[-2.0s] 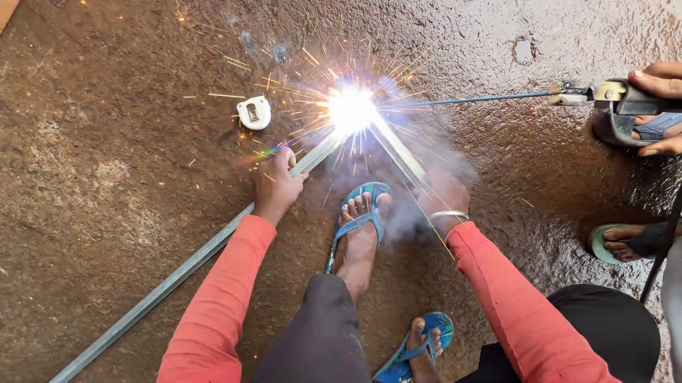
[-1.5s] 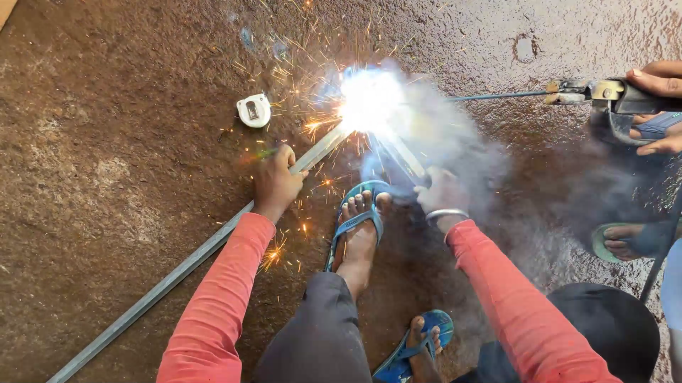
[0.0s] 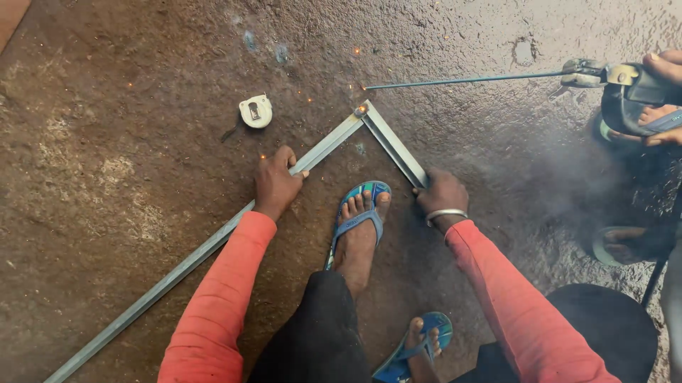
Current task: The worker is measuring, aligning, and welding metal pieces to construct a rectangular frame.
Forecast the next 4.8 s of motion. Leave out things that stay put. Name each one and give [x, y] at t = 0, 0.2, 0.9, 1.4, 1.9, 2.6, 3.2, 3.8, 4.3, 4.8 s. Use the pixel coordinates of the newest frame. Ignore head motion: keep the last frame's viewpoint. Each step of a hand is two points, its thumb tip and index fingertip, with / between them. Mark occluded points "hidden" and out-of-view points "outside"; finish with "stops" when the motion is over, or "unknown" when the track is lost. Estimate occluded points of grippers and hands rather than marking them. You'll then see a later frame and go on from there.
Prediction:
left hand: [307, 172]/[290, 163] [306, 173]/[293, 161] [298, 177]/[290, 168] [309, 175]/[303, 156] [408, 171]/[411, 165] [419, 169]/[415, 168] stops

